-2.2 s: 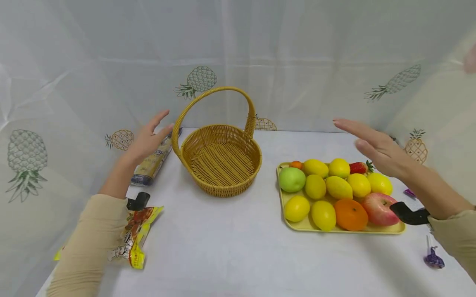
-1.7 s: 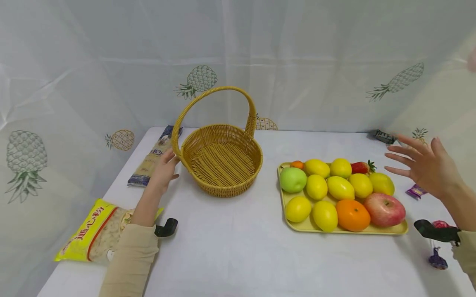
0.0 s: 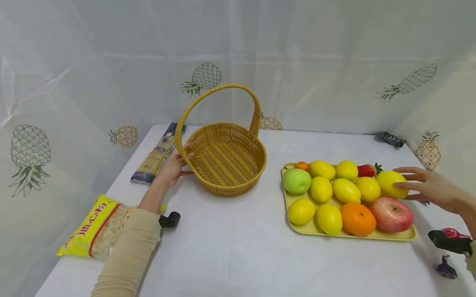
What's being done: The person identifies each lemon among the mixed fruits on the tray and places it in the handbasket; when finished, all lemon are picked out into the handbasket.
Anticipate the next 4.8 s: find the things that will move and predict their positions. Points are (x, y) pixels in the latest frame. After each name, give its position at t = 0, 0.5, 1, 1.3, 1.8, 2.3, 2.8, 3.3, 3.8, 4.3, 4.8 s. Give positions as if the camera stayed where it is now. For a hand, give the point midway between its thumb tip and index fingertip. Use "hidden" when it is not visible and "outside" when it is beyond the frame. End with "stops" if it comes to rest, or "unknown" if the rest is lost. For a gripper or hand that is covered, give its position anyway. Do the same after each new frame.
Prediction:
yellow lemon: (392, 184) (361, 143) (273, 145) (240, 154) (210, 170) stops
right hand: (397, 179) (371, 139) (278, 138) (241, 149) (209, 165) (208, 164) (252, 142) (332, 138) (382, 159) (381, 183) (378, 189)

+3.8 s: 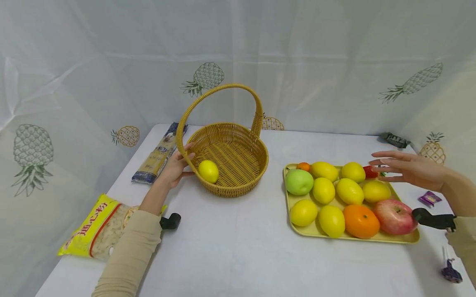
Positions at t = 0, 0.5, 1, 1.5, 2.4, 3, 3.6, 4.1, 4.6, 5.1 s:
yellow lemon: (376, 191) (376, 191) (374, 193) (380, 168) (249, 162) (217, 176) (213, 176) (219, 173) stops
right hand: (386, 160) (384, 184) (381, 190) (387, 166) (252, 158) (216, 173) (221, 169) (285, 136) (356, 131) (363, 157)

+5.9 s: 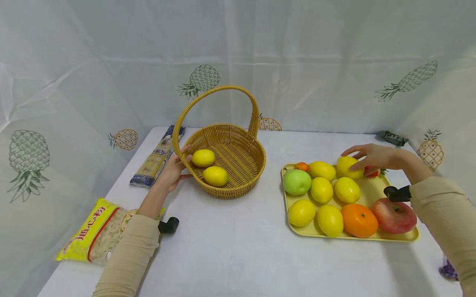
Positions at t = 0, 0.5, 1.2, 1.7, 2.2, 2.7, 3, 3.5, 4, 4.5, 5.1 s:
yellow lemon: (350, 167) (318, 135) (235, 167) (220, 178) stops
yellow lemon: (347, 190) (347, 190) (347, 190) (347, 190) (347, 190) (347, 190) (347, 190) (347, 190) (352, 191) (346, 167) (271, 146)
right hand: (350, 163) (322, 129) (234, 163) (216, 179) (224, 167) (290, 139) (332, 143) (356, 172) (353, 188) (350, 163) (274, 142)

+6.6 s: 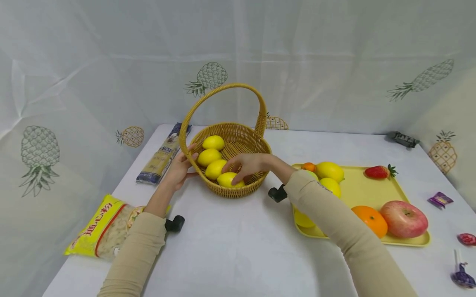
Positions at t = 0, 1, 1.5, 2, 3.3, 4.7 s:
yellow lemon: (329, 172) (329, 172) (329, 172) (330, 172) (249, 155) (230, 152)
right hand: (227, 180) (322, 132) (335, 153) (329, 168) (246, 150) (245, 142)

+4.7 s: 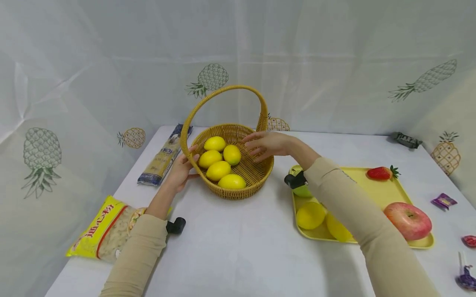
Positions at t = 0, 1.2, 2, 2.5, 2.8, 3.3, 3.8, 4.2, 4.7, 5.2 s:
yellow lemon: (331, 193) (331, 193) (335, 178) (285, 145) (253, 154) (241, 160) stops
right hand: (247, 143) (336, 175) (335, 171) (288, 136) (253, 146) (239, 154) (242, 153) (250, 148) (298, 162) (320, 198)

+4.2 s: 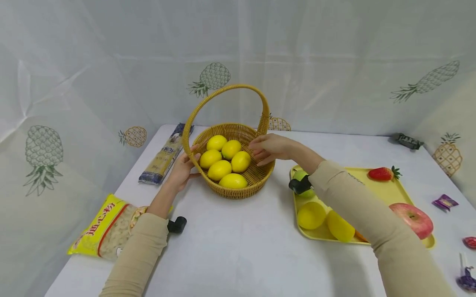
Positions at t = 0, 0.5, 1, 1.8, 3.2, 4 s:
yellow lemon: (312, 215) (312, 215) (312, 215) (309, 208) (251, 170) (253, 174)
right hand: (252, 147) (300, 162) (322, 198) (309, 210) (247, 168) (267, 147)

